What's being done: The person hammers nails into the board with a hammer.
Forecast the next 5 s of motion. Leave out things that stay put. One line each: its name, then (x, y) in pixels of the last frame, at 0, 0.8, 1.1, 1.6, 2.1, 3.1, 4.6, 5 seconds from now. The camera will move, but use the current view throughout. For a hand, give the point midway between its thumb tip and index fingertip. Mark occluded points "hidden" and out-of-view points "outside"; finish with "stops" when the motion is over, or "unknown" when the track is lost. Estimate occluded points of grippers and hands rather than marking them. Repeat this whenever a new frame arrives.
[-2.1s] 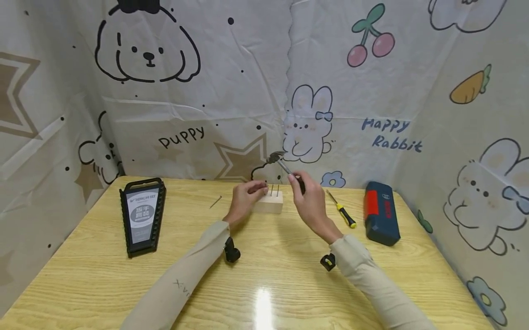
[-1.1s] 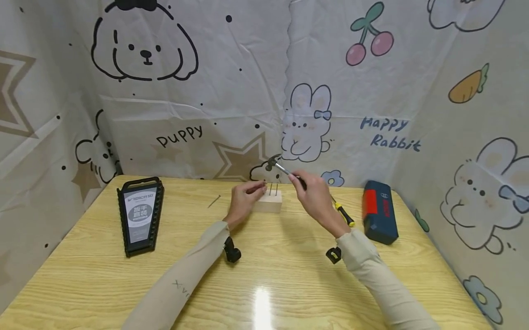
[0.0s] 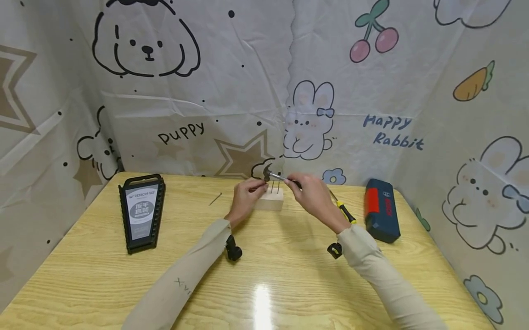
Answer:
claw hammer with black handle: (283, 179) (283, 180) (286, 177) (292, 175) (303, 179) (301, 182) (289, 178) (280, 179)
thin metal nail: (216, 198) (216, 198) (216, 198) (216, 198) (224, 194) (241, 187) (259, 185) (258, 186)
left hand: (267, 184) (267, 184) (267, 183) (259, 180) (224, 192) (243, 186) (261, 181) (259, 182)
right hand: (284, 180) (285, 184) (288, 182) (294, 180) (304, 183) (303, 185) (290, 182) (281, 183)

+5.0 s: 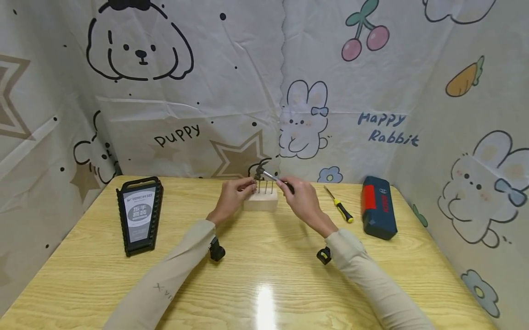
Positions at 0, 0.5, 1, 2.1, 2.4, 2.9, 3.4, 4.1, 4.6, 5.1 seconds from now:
claw hammer with black handle: (275, 179) (279, 165) (277, 169) (272, 179) (272, 177) (273, 174) stops

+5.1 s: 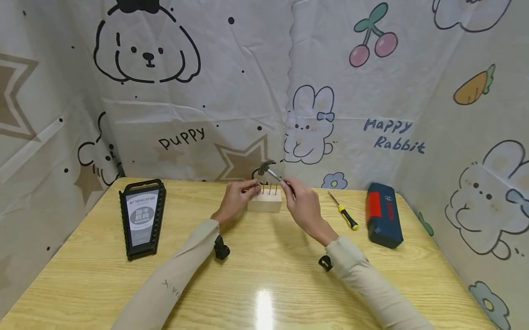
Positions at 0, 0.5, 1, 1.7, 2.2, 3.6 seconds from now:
claw hammer with black handle: (278, 177) (280, 173) (282, 176) (274, 187) (274, 184) (301, 190)
right hand: (279, 184) (281, 182) (283, 182) (276, 188) (276, 186) (301, 194)

